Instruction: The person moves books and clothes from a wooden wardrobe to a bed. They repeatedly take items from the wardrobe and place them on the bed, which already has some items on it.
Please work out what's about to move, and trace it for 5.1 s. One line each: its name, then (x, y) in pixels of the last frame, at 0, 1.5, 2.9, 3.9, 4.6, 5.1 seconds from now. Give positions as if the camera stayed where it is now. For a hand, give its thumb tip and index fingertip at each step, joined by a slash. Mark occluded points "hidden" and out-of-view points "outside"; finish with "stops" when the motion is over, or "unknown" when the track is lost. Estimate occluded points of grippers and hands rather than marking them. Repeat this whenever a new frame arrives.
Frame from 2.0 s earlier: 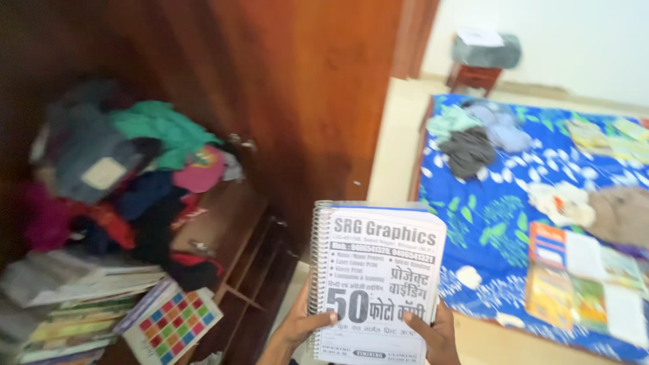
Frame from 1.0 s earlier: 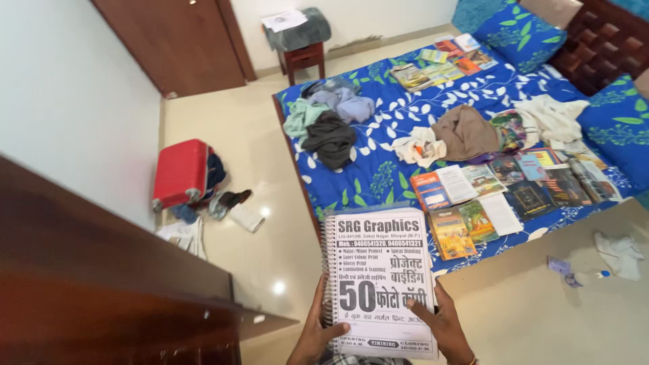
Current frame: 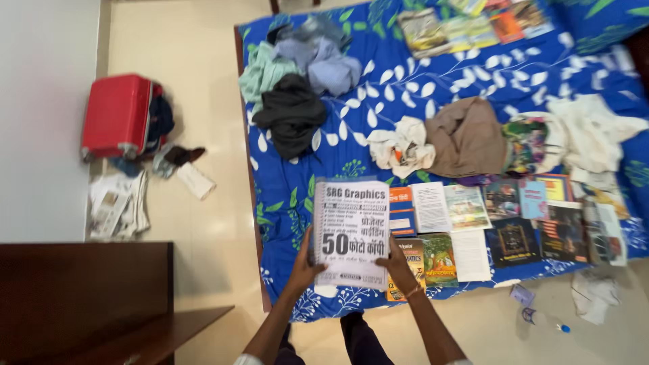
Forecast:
spiral-bound SRG Graphics notebook: (351, 234) (341, 217) stops
left hand: (326, 269)/(311, 228) (291, 304)/(293, 283) outside outside outside outside
right hand: (374, 263)/(379, 232) (365, 270)/(355, 258) outside outside outside outside

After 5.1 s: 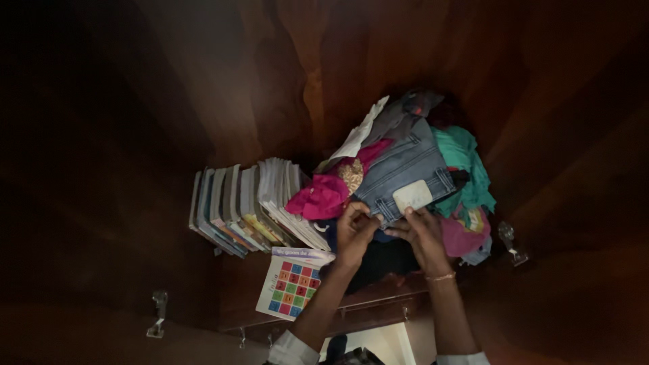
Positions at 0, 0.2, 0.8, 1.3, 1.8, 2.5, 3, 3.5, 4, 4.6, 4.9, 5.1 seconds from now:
blue jeans with white patch: (403, 172) (399, 163) (407, 128) (525, 142) (570, 260) outside outside outside outside outside outside outside
left hand: (380, 219)/(369, 213) (374, 217)/(363, 203) (384, 189)/(334, 163) (379, 163)/(350, 148) (361, 233)/(351, 213) (370, 302)/(406, 293) outside outside outside outside outside outside
right hand: (409, 209)/(399, 202) (396, 191)/(392, 190) (407, 127)/(403, 132) (590, 156)/(582, 159) outside outside outside outside outside outside outside outside

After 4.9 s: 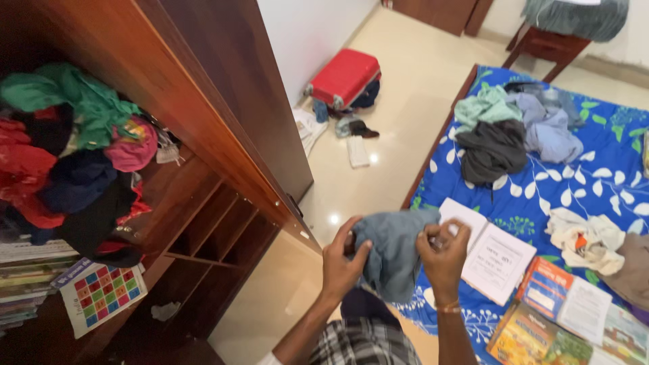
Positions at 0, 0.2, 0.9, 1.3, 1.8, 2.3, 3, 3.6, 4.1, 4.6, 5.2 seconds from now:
blue jeans with white patch: (392, 248) (393, 242) (382, 187) (396, 140) (407, 111) (432, 76) (480, 39) (514, 32) (560, 51) (623, 109) (607, 129)
left hand: (371, 246)/(360, 218) (369, 225)/(372, 199) (367, 114)/(373, 92) (379, 55)/(389, 37) outside outside outside outside outside outside outside
right hand: (422, 235)/(436, 226) (412, 217)/(419, 192) (408, 108)/(408, 91) (443, 47)/(443, 36) outside outside outside outside outside outside outside

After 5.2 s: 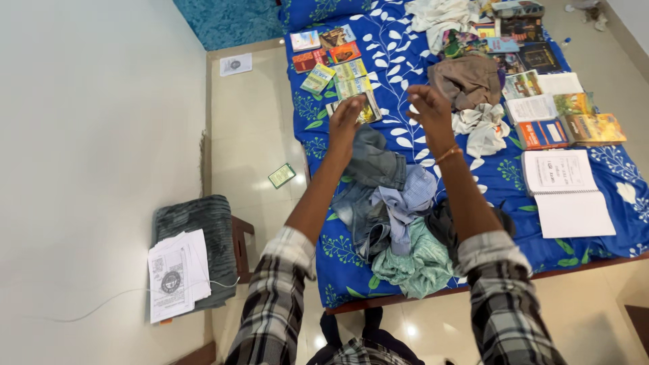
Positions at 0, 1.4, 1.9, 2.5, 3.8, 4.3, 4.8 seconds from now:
left hand: (356, 104)/(362, 101) (366, 317)/(384, 289) (539, 342)/(549, 316) outside outside outside outside
right hand: (414, 96)/(409, 90) outside/(572, 364) outside outside outside outside outside

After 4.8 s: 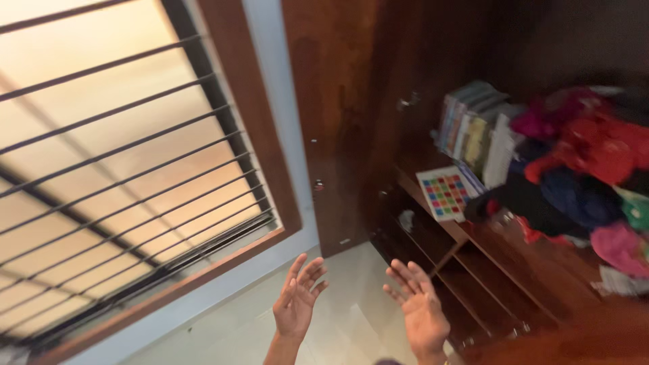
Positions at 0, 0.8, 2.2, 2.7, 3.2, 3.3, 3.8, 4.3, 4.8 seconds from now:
black garment with red and white trim: (522, 206) (522, 206) (499, 216) (462, 238) (460, 253) (465, 255) (467, 266) (485, 245) (586, 222)
left hand: (292, 281)/(305, 256) (382, 174)/(396, 169) (461, 164)/(483, 174) (457, 197)/(496, 200) (447, 214)/(467, 222) (449, 216)/(468, 223) (440, 227)/(460, 236) (482, 203)/(514, 202) (562, 181)/(602, 155)
right hand: (430, 294)/(410, 263) (523, 222)/(525, 205) (468, 191)/(461, 195) (409, 207)/(405, 212) (444, 250)/(454, 248) (456, 253)/(469, 252) (512, 262)/(508, 254) (531, 229)/(536, 228) (595, 175)/(624, 164)

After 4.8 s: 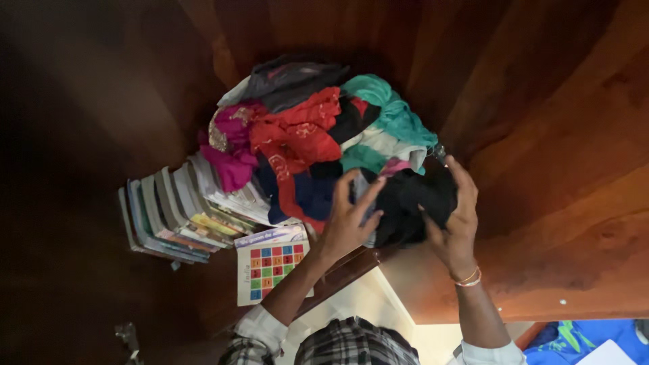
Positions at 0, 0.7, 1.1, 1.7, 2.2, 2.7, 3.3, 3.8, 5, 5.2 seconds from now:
black garment with red and white trim: (411, 203) (494, 154) (542, 164) (549, 175) (488, 189) (540, 220) (590, 283) (572, 255) (416, 205) (436, 188)
cream cloth: (385, 144) (382, 121) (361, 142) (341, 140) (384, 162) (372, 134) (361, 121) (414, 138) (414, 138) (396, 142)
left hand: (381, 212)/(382, 178) (363, 189)/(373, 163) (355, 149)/(355, 125) (348, 144)/(349, 118) (344, 165)/(347, 128) (380, 166)/(413, 141) (373, 154)/(386, 101) (415, 210)/(435, 181) (403, 183)/(405, 164) (404, 208)/(392, 156)
right hand: (420, 201)/(428, 180) (500, 152)/(533, 127) (634, 148)/outside (550, 168)/(590, 120) (502, 173)/(511, 157) (608, 213)/outside outside (574, 233)/(612, 213) (415, 195)/(420, 170) (449, 181)/(454, 156)

